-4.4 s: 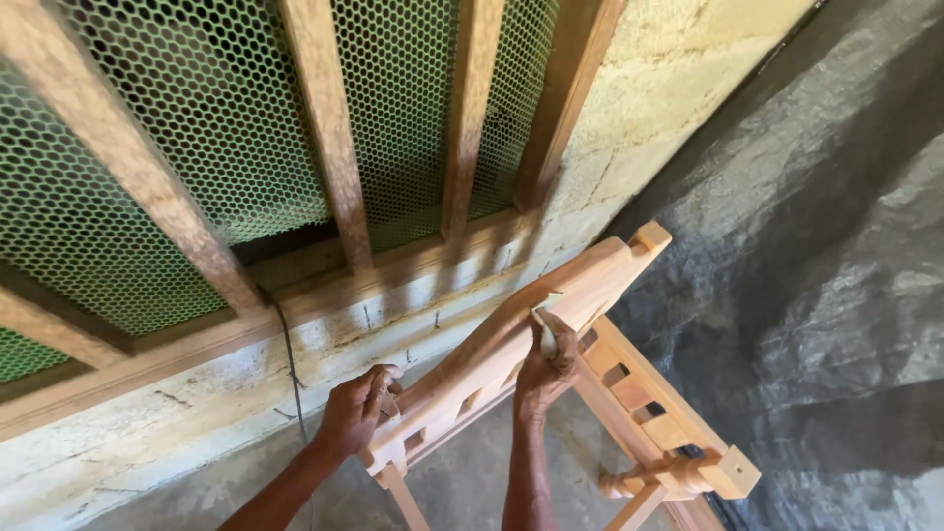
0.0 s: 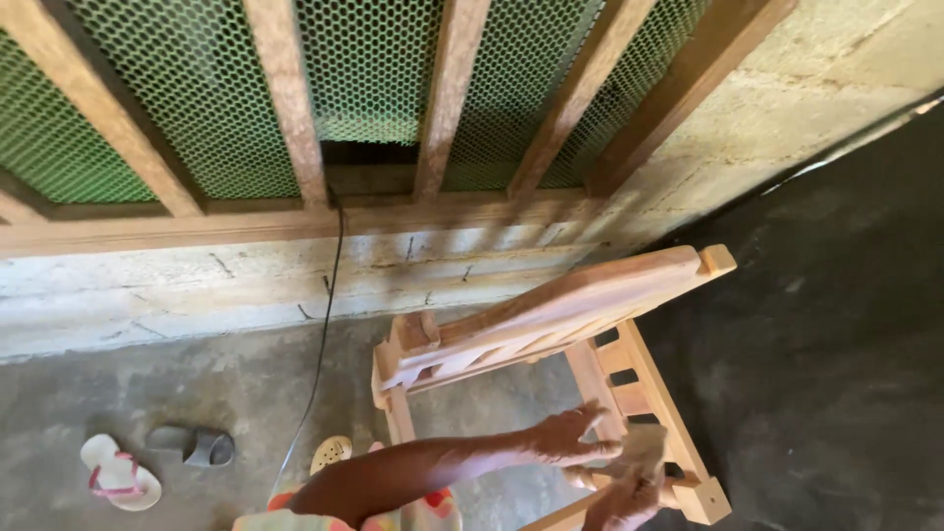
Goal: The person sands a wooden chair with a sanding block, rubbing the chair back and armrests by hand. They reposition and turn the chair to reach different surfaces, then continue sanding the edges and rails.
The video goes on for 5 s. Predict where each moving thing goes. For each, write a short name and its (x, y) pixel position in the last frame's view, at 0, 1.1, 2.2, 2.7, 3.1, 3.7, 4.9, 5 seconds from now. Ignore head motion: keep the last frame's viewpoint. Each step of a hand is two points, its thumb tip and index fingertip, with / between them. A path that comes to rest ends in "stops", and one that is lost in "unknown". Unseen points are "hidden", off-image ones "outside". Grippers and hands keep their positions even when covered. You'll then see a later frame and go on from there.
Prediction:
folded sandpaper: (643, 447) (428, 293) (425, 315) (411, 323) (422, 334) (426, 318) (425, 335) (416, 334)
left hand: (617, 459)/(604, 414) (413, 321)/(416, 288) (411, 322)/(419, 331) (410, 322)/(414, 337) (413, 338)/(422, 344) (414, 322)/(434, 323) (417, 343)/(431, 339) (412, 342)/(425, 337)
right hand: (645, 486)/(656, 472) (520, 355)/(535, 318) (603, 251)/(636, 236) (613, 253)/(636, 241) (613, 253)/(633, 242) (615, 256)/(634, 244) (621, 253)/(631, 245) (622, 252)/(634, 244)

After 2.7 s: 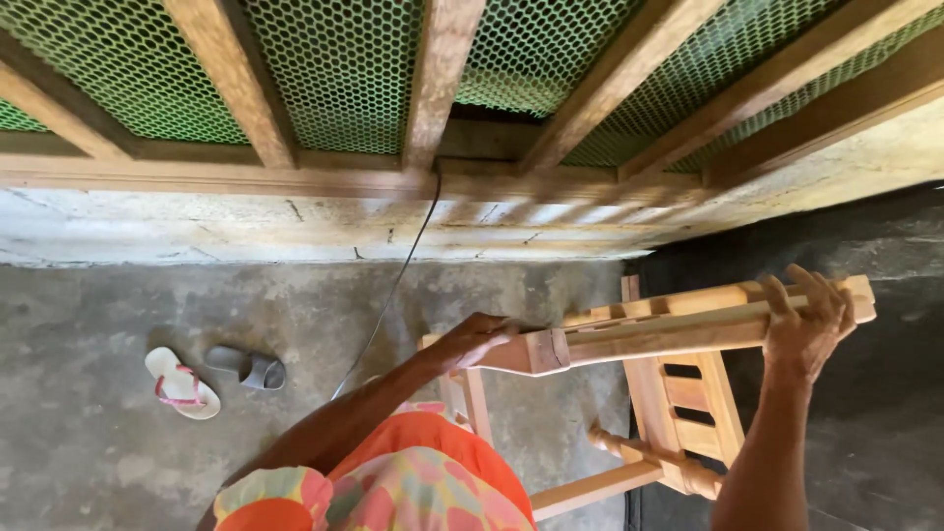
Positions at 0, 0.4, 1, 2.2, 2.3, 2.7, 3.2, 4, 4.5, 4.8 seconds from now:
folded sandpaper: (519, 327) (513, 329) (540, 327) (510, 326) (507, 328) (510, 326) (508, 323) (496, 323) stops
left hand: (521, 329)/(519, 342) (506, 334)/(510, 337) (531, 333)/(545, 332) (502, 334)/(516, 331) (502, 335)/(515, 332) (494, 335)/(515, 331) (499, 333)/(514, 324) (482, 335)/(497, 324) (479, 335)/(496, 321) (485, 328)/(502, 315)
right hand: (760, 285)/(789, 274) (766, 288)/(790, 277) (764, 290)/(788, 279) (775, 289)/(788, 281) (776, 288)/(789, 280) (770, 295)/(779, 283) (772, 299)/(781, 282) (776, 294)/(783, 281) stops

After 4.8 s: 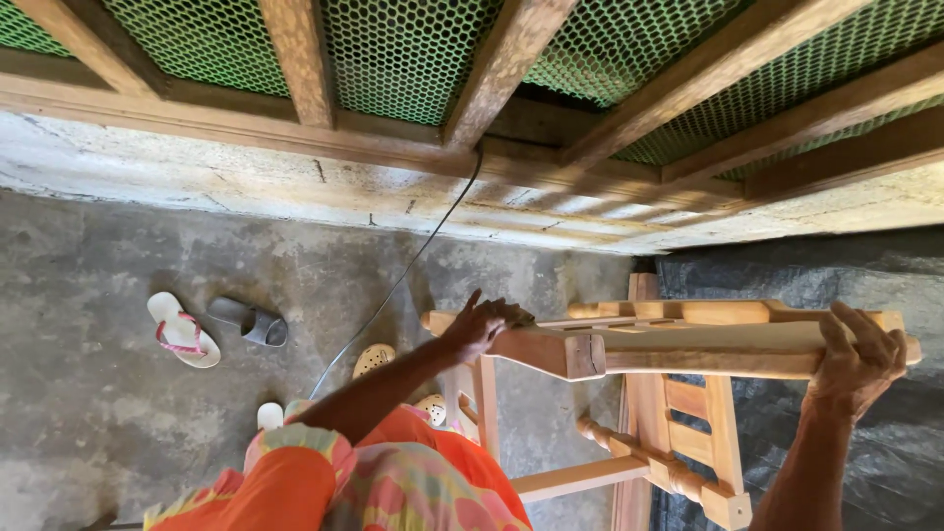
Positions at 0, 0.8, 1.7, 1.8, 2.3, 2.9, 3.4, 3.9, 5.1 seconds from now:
folded sandpaper: (521, 319) (520, 335) (545, 347) (539, 348) (541, 346) (537, 341) (549, 339) (505, 282) (534, 371)
left hand: (504, 325)/(524, 315) (523, 347)/(536, 322) (533, 368)/(547, 339) (519, 371)/(543, 338) (529, 371)/(536, 337) (524, 358)/(540, 335) (525, 356)/(547, 338) (488, 293)/(495, 274) (523, 370)/(522, 357)
right hand: (820, 327)/(833, 310) (815, 327)/(827, 310) (821, 318)/(823, 301) (823, 317)/(825, 301) (821, 313)/(815, 306) (823, 317)/(814, 306) (822, 320)/(813, 312) (836, 315)/(820, 312) (829, 315)/(822, 310)

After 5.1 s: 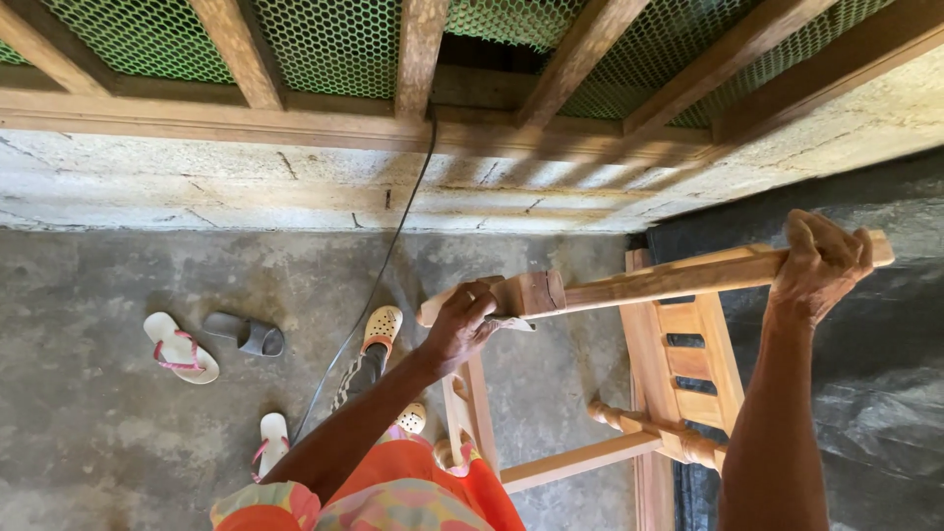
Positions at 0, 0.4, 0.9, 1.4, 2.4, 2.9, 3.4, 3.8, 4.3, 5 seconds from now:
folded sandpaper: (509, 322) (503, 320) (523, 323) (510, 318) (533, 325) (501, 267) (510, 276) (528, 269) (559, 275) (544, 277)
left hand: (499, 323)/(494, 308) (497, 330)/(492, 313) (505, 330)/(509, 314) (499, 330)/(500, 313) (530, 312)/(518, 298) (509, 265)/(507, 247) (506, 281)/(522, 276) (525, 269)/(537, 272) (543, 269)/(559, 271) (535, 286)/(548, 281)
right hand: (798, 224)/(791, 222) (805, 224)/(795, 222) (799, 233)/(794, 222) (807, 228)/(801, 219) (809, 237)/(800, 226) (815, 234)/(795, 236) (811, 236)/(796, 233) (812, 237)/(798, 239) (805, 241)/(793, 241) (807, 255)/(795, 248)

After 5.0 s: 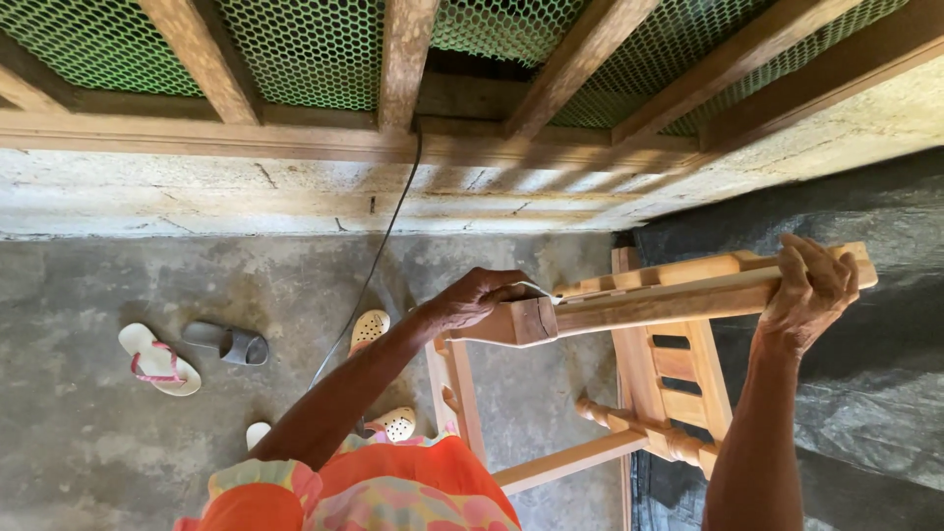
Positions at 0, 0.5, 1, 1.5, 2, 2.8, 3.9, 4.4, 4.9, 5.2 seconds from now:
folded sandpaper: (531, 289) (549, 292) (503, 297) (500, 293) (512, 295) (480, 307) (454, 305) (456, 291) (467, 292) (458, 297)
left hand: (521, 298)/(535, 293) (533, 292)/(546, 293) (507, 302)/(519, 299) (510, 297)/(515, 297) (499, 303)/(516, 283) (471, 333)/(481, 298) (446, 329)/(462, 299) (455, 315)/(464, 287) (459, 315)/(468, 289) (452, 321)/(464, 290)
right hand: (790, 267)/(779, 259) (794, 252)/(782, 246) (796, 257)/(784, 246) (807, 251)/(781, 249) (801, 251)/(782, 243) (814, 254)/(790, 245) (803, 254)/(797, 233) (818, 255)/(788, 245) (813, 271)/(793, 242) (811, 266)/(787, 253)

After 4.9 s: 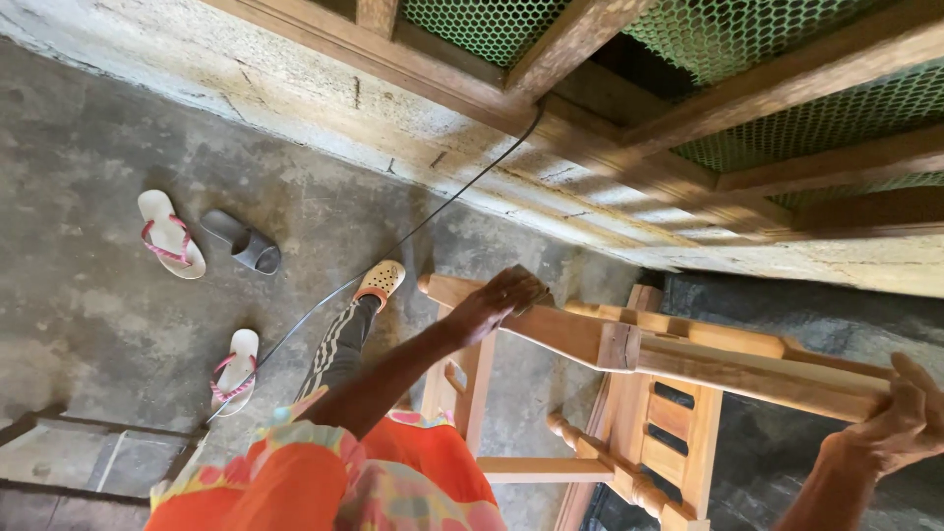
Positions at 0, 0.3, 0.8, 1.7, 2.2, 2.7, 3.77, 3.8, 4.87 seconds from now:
wooden chair frame: (689, 364) (685, 362) (684, 361) (686, 365) (685, 363) (687, 370) (670, 380) (671, 380) hidden
folded sandpaper: (533, 294) (523, 296) (523, 296) (508, 287) (503, 288) (503, 297) (498, 307) (496, 306) (526, 328)
left hand: (513, 312)/(537, 292) (505, 316)/(536, 292) (505, 316)/(532, 293) (496, 300)/(521, 280) (492, 301)/(515, 281) (486, 306)/(509, 290) (475, 321)/(509, 300) (475, 320)/(507, 302) (510, 330)/(533, 328)
right hand: (894, 403)/(883, 367) (896, 398)/(871, 375) (889, 401)/(878, 370) (901, 400)/(882, 373) (890, 409)/(875, 378) (898, 410)/(880, 377) (892, 433)/(883, 413) (888, 433)/(882, 414) unknown

